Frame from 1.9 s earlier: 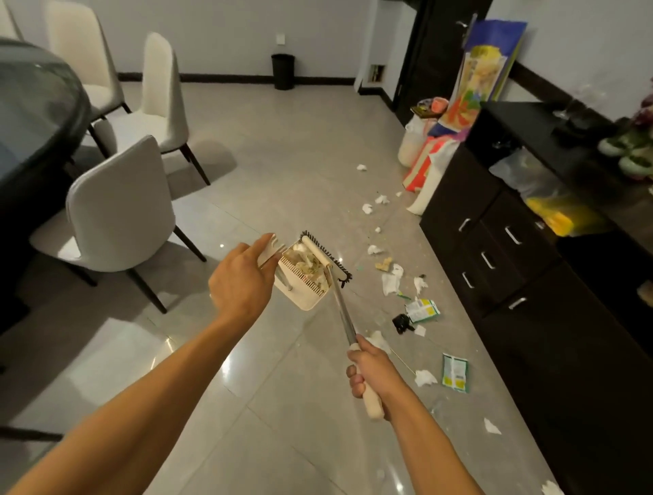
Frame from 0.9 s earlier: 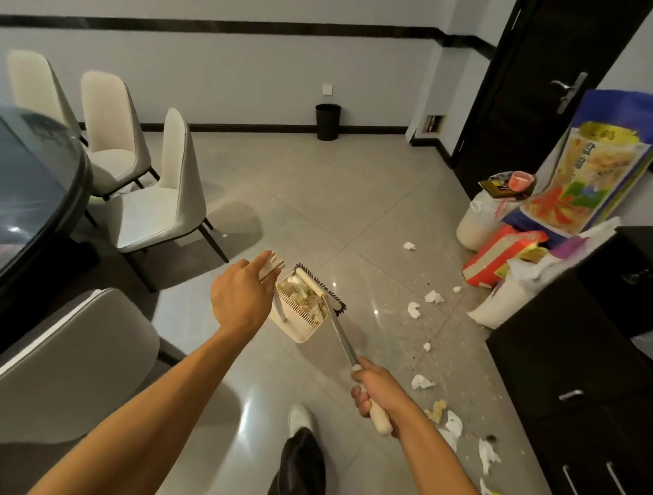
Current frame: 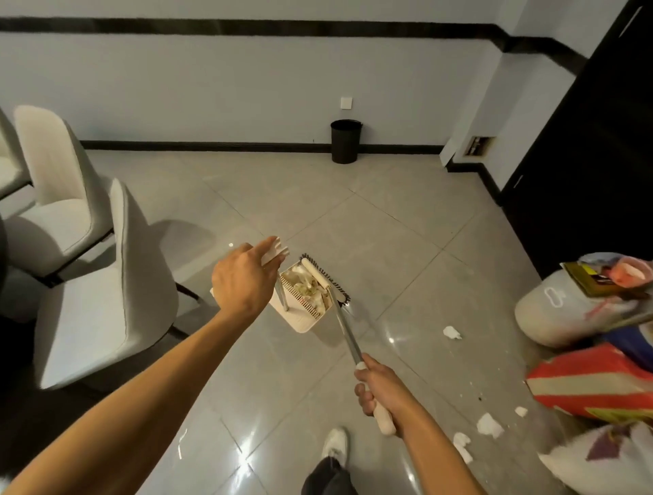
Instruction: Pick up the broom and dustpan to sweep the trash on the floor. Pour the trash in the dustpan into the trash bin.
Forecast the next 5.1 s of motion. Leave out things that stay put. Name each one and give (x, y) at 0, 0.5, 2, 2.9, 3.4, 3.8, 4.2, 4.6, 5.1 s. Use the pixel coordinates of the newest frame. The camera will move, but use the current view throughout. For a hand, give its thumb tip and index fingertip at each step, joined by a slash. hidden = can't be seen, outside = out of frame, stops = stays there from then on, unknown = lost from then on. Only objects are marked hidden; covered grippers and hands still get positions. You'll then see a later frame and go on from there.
cream long-handled dustpan: (301, 301) (311, 169) (324, 44) (324, 42) (312, 40) (304, 38) (305, 45) (304, 53) (307, 47)
cream broom with black bristles: (343, 324) (342, 198) (345, 68) (350, 67) (344, 71) (338, 77) (336, 83) (342, 81) (349, 80)
black trash bin: (346, 141) (346, 141) (346, 141) (346, 141) (339, 118) (332, 129) (328, 138) (328, 145) (328, 145)
pile of paper and food scraps: (306, 286) (315, 160) (326, 40) (325, 39) (313, 37) (306, 35) (307, 42) (306, 49) (309, 43)
left hand: (281, 250)/(271, 236) (291, 128)/(282, 124) (303, 22)/(297, 25) (304, 27)/(298, 29) (290, 26)/(285, 28) (284, 25)/(280, 27) (283, 29)/(278, 29) (280, 31)/(274, 32) (283, 35)/(279, 29)
right hand: (358, 378)/(360, 353) (355, 229)/(357, 219) (352, 80)/(353, 80) (357, 73)/(355, 77) (353, 75)/(354, 81) (351, 78)/(349, 82) (352, 84)/(349, 87) (354, 88)/(355, 89) (348, 91)/(356, 94)

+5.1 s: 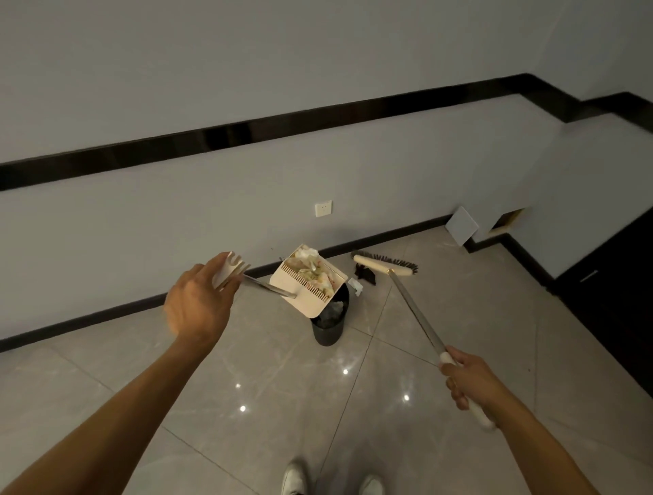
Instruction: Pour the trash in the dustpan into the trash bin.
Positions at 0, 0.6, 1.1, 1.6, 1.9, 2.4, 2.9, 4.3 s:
cream long-handled dustpan: (308, 283) (293, 300) (308, 295) (325, 297) (340, 300) (339, 292) (345, 293) (369, 291)
cream broom with black bristles: (414, 309) (396, 322) (393, 343) (403, 346) (407, 349) (418, 353) (441, 360) (443, 360)
pile of paper and food scraps: (312, 270) (304, 293) (322, 295) (339, 299) (353, 304) (352, 297) (364, 311) (329, 310)
left hand: (238, 273)/(220, 255) (257, 287)/(256, 268) (294, 267)/(300, 248) (341, 259)/(355, 241) (357, 255)/(365, 235) (376, 271)/(396, 255) (393, 263)/(414, 248) (405, 280)/(429, 268)
right hand: (443, 370)/(446, 348) (419, 388)/(423, 364) (410, 408)/(415, 384) (421, 413)/(425, 388) (428, 421)/(428, 392) (443, 428)/(442, 398) (464, 437)/(460, 405) (466, 431)/(461, 401)

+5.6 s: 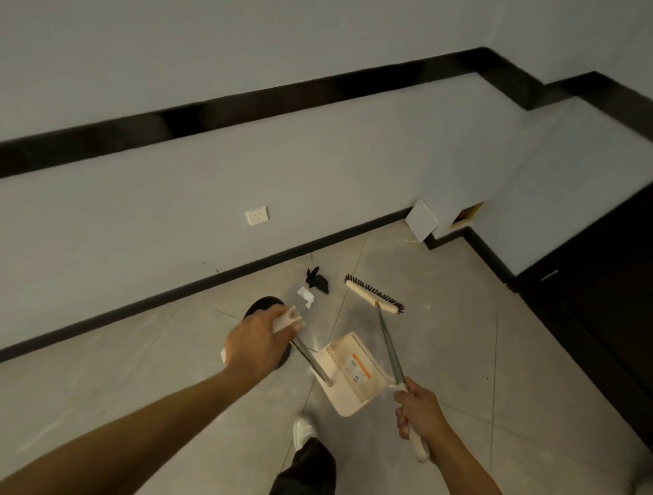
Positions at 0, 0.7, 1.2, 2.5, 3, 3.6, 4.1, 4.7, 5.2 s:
cream long-handled dustpan: (348, 375) (334, 304) (343, 303) (319, 353) (341, 365) (356, 375) (354, 375) (371, 399) (369, 403)
cream broom with black bristles: (388, 342) (348, 257) (353, 289) (384, 366) (397, 375) (434, 379) (407, 404) (428, 359) (386, 344)
crumpled black scrap: (317, 280) (317, 280) hidden (327, 346) (350, 361) (357, 374) (364, 385) (374, 401) (376, 403)
white paper scrap: (306, 296) (306, 296) (315, 303) (311, 342) (326, 352) hidden hidden hidden hidden
left hand: (298, 319)/(288, 307) (317, 323)/(309, 316) (326, 331)/(315, 323) (296, 366)/(286, 350) (312, 371)/(304, 351) (323, 377)/(312, 358) (324, 367)/(313, 348) (299, 393)/(289, 369) (190, 428)/(160, 397)
right hand: (398, 400)/(391, 388) (363, 279)/(357, 277) (387, 304)/(377, 308) (420, 405)/(413, 389) (427, 411)/(414, 406) (463, 433)/(457, 417) (452, 447)/(442, 429) (466, 420)/(457, 396) (427, 409)/(413, 379)

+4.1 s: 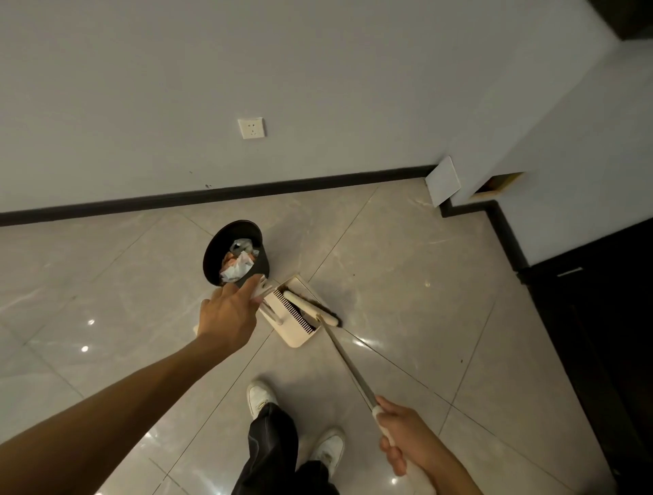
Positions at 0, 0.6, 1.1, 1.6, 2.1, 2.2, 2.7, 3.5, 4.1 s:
cream long-handled dustpan: (293, 313) (287, 339) (217, 328) outside (88, 270) (88, 267) (13, 272) (145, 306) outside
cream broom with black bristles: (347, 360) (377, 314) (301, 269) (230, 293) (256, 312) (267, 309) (278, 302) (335, 321) (572, 459)
crumpled black scrap: (295, 319) (293, 329) (261, 281) (113, 241) (179, 260) (182, 270) hidden hidden hidden
white paper scrap: hidden hidden hidden hidden (78, 272) (76, 288) (120, 341) hidden hidden
left hand: (258, 295)/(254, 273) (197, 308)/(192, 278) outside outside (36, 262)/(89, 247) (34, 265)/(92, 251) (6, 255)/(54, 223) outside (498, 352)/(492, 306)
right hand: (380, 418)/(377, 396) (397, 394)/(399, 364) (330, 364)/(331, 324) (257, 392)/(269, 350) (278, 401)/(289, 361) (285, 398)/(299, 357) (296, 392)/(311, 348) (341, 408)/(349, 367) outside

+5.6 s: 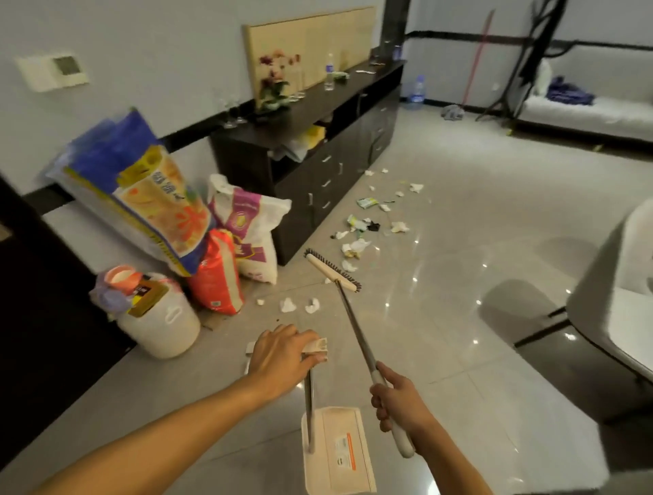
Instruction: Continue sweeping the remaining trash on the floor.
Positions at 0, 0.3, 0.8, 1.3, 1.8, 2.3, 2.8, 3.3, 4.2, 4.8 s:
cream long-handled dustpan: (338, 451) (421, 415) (472, 304) (491, 207) (507, 162) (509, 131) (501, 106) (499, 98) (457, 94) (429, 96)
cream broom with black bristles: (356, 327) (438, 312) (487, 265) (503, 196) (512, 156) (506, 133) (500, 113) (498, 101) (454, 101) (423, 111)
left hand: (327, 353)/(320, 336) (408, 322)/(398, 310) (454, 248)/(445, 239) (474, 174)/(467, 171) (490, 136)/(485, 132) (489, 114)/(484, 110) (490, 95)/(485, 94) (486, 88)/(481, 87) (448, 92)/(443, 92) (431, 95)/(426, 99)
right hand: (377, 393)/(374, 363) (460, 372)/(455, 348) (499, 304)/(499, 295) (512, 221)/(513, 219) (521, 172)/(520, 171) (515, 145)/(513, 146) (510, 121)/(508, 123) (510, 108)/(505, 110) (467, 102)/(462, 105) (434, 113)/(431, 115)

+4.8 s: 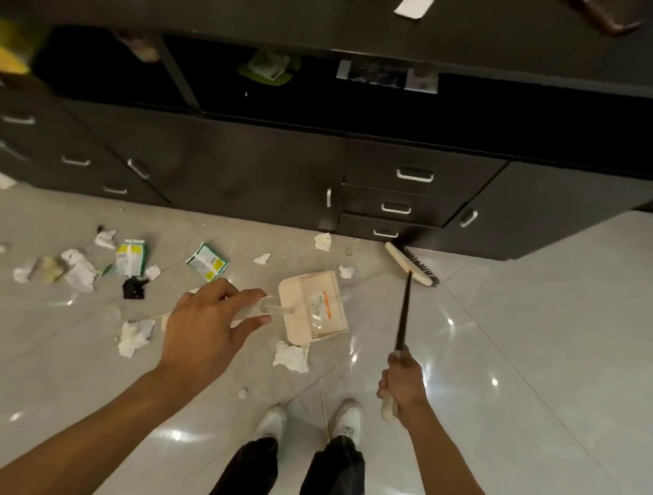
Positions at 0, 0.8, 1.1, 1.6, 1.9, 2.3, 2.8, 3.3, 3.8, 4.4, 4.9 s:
cream long-handled dustpan: (312, 308) (314, 348) (315, 352) (262, 350) (211, 364) (167, 379) (130, 386) (134, 372) (144, 421) outside outside
cream broom with black bristles: (404, 309) (378, 344) (428, 326) (323, 302) (270, 300) (249, 339) (232, 337) (290, 342) (244, 400) outside (181, 480)
crumpled white tissue ball: (322, 242) (322, 242) (322, 242) (322, 242) (279, 254) (256, 289) stops
small white tissue scrap: (262, 259) (262, 259) (262, 259) (262, 259) (262, 259) (239, 280) stops
small crumpled white tissue: (346, 272) (346, 272) (346, 272) (346, 272) (346, 272) (346, 272) (346, 272) (346, 272) (262, 318) (160, 445) (108, 425)
left hand: (264, 316)/(259, 296) (244, 332)/(234, 314) (246, 346)/(238, 328) (193, 368)/(186, 349) (146, 380)/(139, 366) (104, 407)/(99, 386) (69, 405)/(65, 393) (73, 397)/(87, 377) (73, 438)/(69, 416) outside/(24, 491) outside
right hand: (393, 360)/(390, 348) (386, 420)/(391, 396) (421, 379)/(416, 373) (323, 348)/(314, 342) (278, 347)/(272, 340) (265, 400)/(270, 380) (244, 390)/(248, 379) (290, 409)/(294, 391) (253, 469)/(260, 444) outside outside

